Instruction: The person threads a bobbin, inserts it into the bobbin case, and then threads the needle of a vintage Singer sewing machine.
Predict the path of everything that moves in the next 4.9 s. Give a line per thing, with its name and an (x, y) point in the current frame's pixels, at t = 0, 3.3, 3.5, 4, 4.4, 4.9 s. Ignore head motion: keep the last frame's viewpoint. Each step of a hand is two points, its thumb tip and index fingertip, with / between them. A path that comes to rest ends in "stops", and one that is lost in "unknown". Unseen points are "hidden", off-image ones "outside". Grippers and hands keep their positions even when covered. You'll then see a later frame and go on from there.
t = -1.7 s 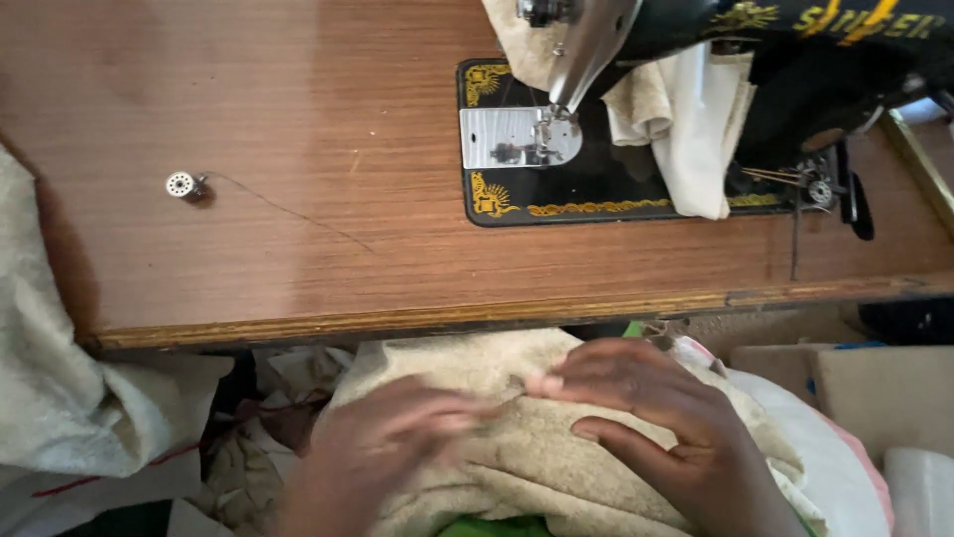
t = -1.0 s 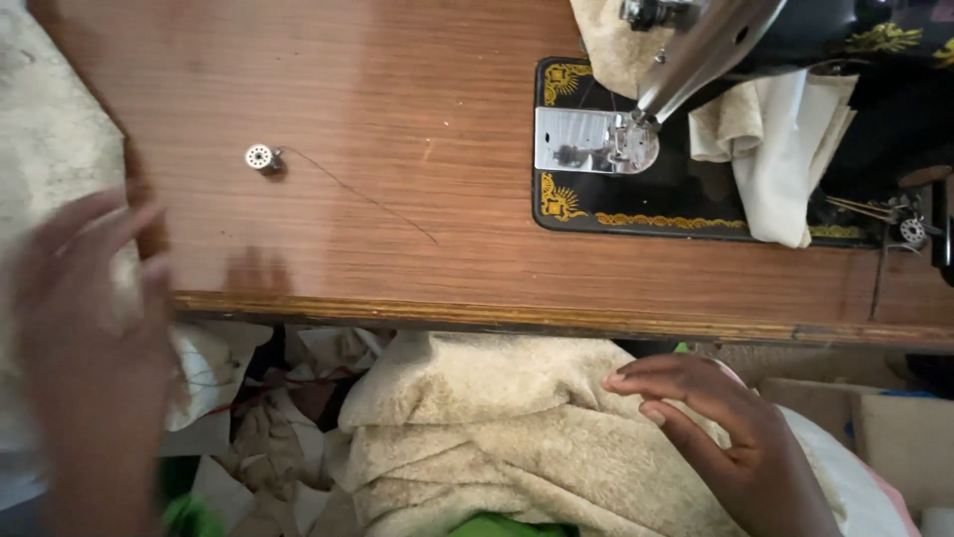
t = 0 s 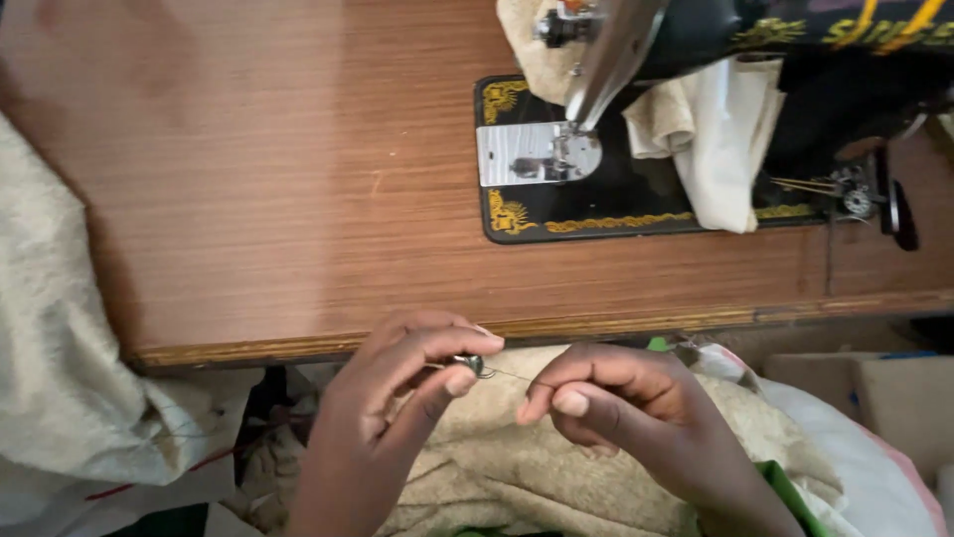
pink needle thread: hidden (534, 95) (534, 95) (534, 95) (534, 95) (548, 51)
right hand: (561, 391)/(522, 415) (637, 200)/(619, 195) (635, 197)/(617, 192) (633, 198)/(618, 192) (625, 205)/(605, 203) (619, 209)/(604, 204)

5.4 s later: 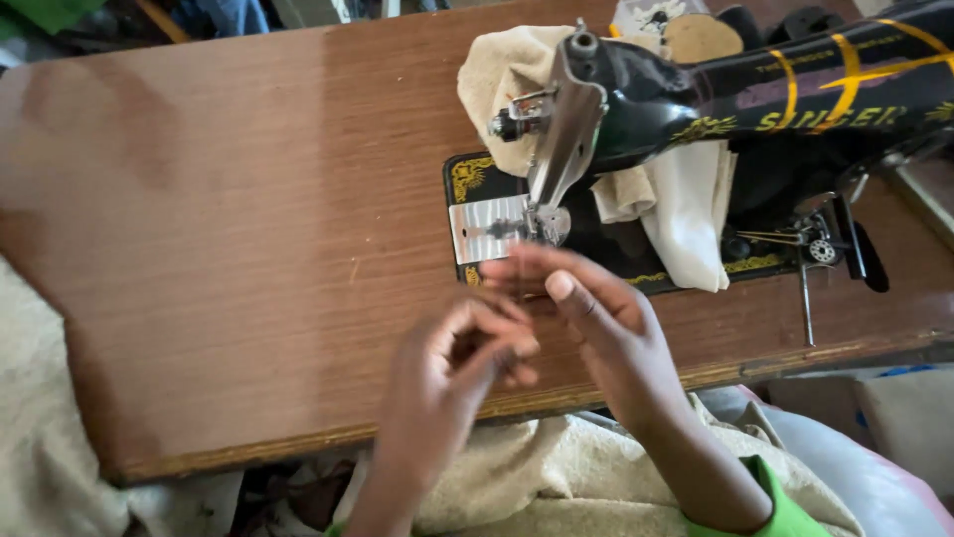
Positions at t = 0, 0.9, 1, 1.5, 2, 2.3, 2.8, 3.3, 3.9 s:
pink needle thread: (520, 291) (524, 274) (520, 267) (519, 277) (539, 290) (537, 291) (545, 292) (547, 322) (519, 274)
left hand: (527, 334)/(523, 347) (499, 109)/(495, 114) (489, 99)/(486, 106) (522, 94)/(517, 90) (538, 85)/(538, 96) (576, 14)/(594, 39) (595, 12)/(584, 34) (525, 219)/(565, 208) (605, 401)/(600, 405)
right hand: (559, 283)/(513, 252) (524, 356)/(489, 348) (520, 347)/(487, 341) (529, 378)/(492, 376) (555, 391)/(523, 387) (561, 394)/(526, 395) (581, 385)/(553, 403) (583, 425)/(558, 430) (722, 455)/(666, 469)

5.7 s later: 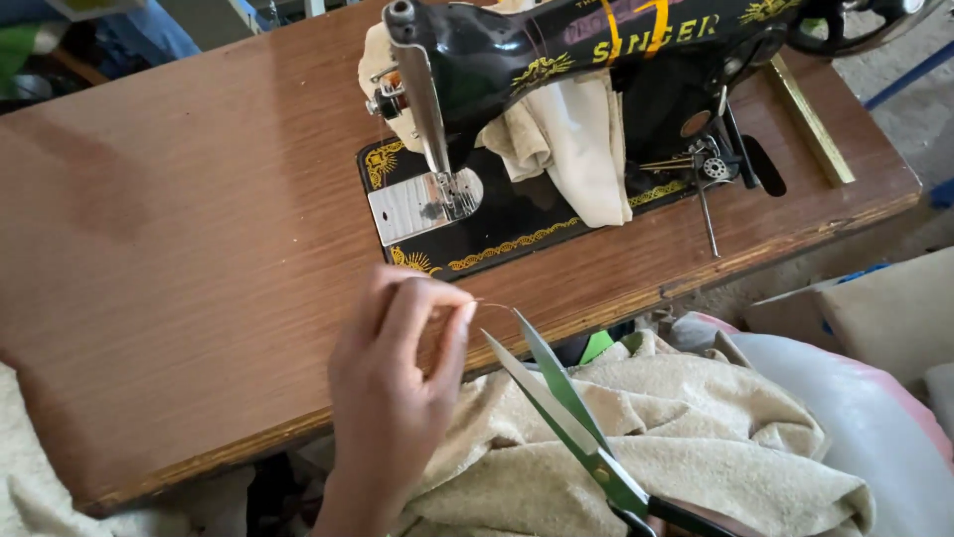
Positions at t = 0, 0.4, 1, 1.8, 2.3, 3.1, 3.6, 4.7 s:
black-handled tailor's scissors: hidden (751, 387) (855, 145) (703, 98) stops
pink needle thread: (480, 303) (448, 265) (420, 320) (441, 236) (438, 200) (435, 209) hidden (450, 224)
left hand: (459, 302)/(461, 311) (480, 310)/(484, 319) (497, 441)/(495, 449) (466, 289)/(466, 296) (433, 200)/(426, 204) (426, 211)/(406, 223) (428, 217)/(420, 230) (429, 214)/(423, 220)

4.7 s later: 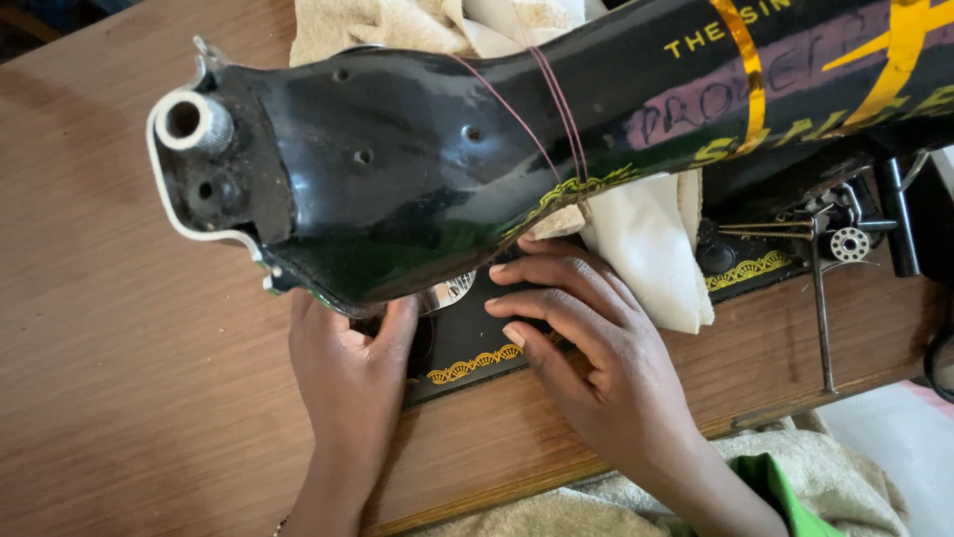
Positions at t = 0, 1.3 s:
pink needle thread: (431, 303) (437, 280)
left hand: (400, 292)/(393, 300) (399, 287)/(369, 327)
right hand: (512, 323)/(490, 309) (472, 288)/(460, 276)

